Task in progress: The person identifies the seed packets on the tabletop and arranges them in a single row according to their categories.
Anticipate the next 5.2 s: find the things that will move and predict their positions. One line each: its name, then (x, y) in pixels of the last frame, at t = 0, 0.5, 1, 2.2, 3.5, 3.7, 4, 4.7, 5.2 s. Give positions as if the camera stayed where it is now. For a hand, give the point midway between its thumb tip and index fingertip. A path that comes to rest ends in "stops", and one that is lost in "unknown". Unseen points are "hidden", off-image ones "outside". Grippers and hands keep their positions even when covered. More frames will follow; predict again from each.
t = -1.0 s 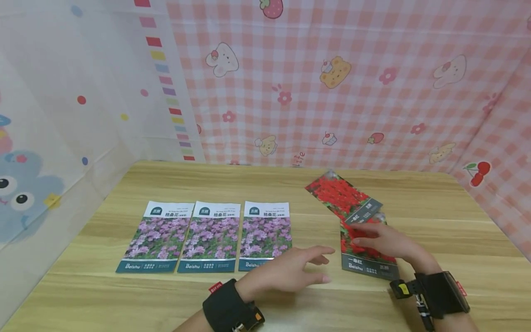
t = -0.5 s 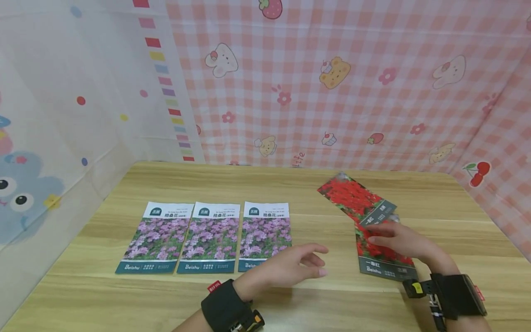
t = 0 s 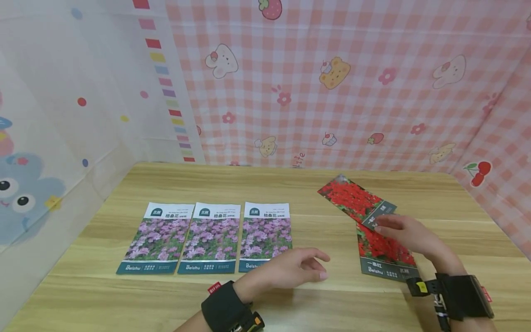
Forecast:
red flower seed packet: (357, 202) (357, 202) (356, 203) (360, 202) (333, 201) (324, 204) (318, 210) (320, 212) (318, 214)
left hand: (325, 265) (326, 275) (330, 285) (316, 243) (303, 230) (302, 229) (302, 228) (296, 228) (293, 229)
right hand: (367, 221) (380, 198) (380, 195) (379, 209) (356, 206) (350, 211) (344, 216) (333, 230) (334, 236)

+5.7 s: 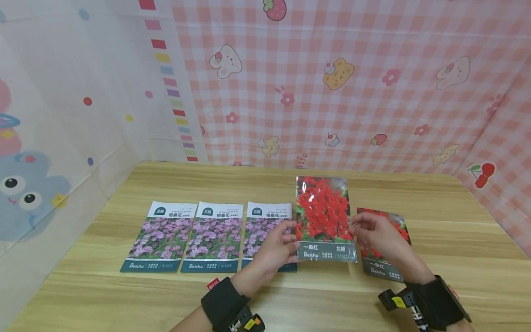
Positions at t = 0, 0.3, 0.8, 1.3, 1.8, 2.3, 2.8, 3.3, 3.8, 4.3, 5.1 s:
red flower seed packet: (324, 219) (327, 221) (327, 232) (325, 238) stops
left hand: (297, 230) (299, 233) (299, 233) (302, 234) (316, 248) (317, 281) (317, 284) unknown
right hand: (344, 224) (345, 223) (345, 230) (343, 234) (342, 236) (342, 237) (340, 237) (341, 234) (358, 222) (387, 213) (391, 226)

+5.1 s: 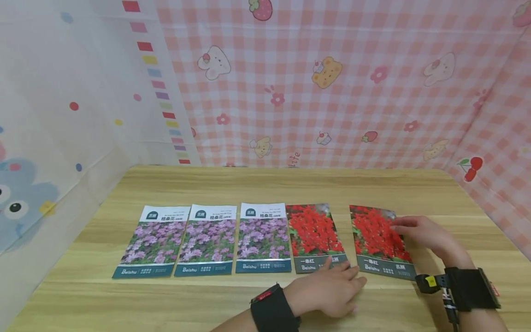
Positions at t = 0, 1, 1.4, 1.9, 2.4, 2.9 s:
red flower seed packet: (380, 241) (375, 240) (371, 239) (369, 239) (367, 238) hidden
right hand: (384, 222) (371, 228) (365, 226) (372, 226) (371, 235) unknown

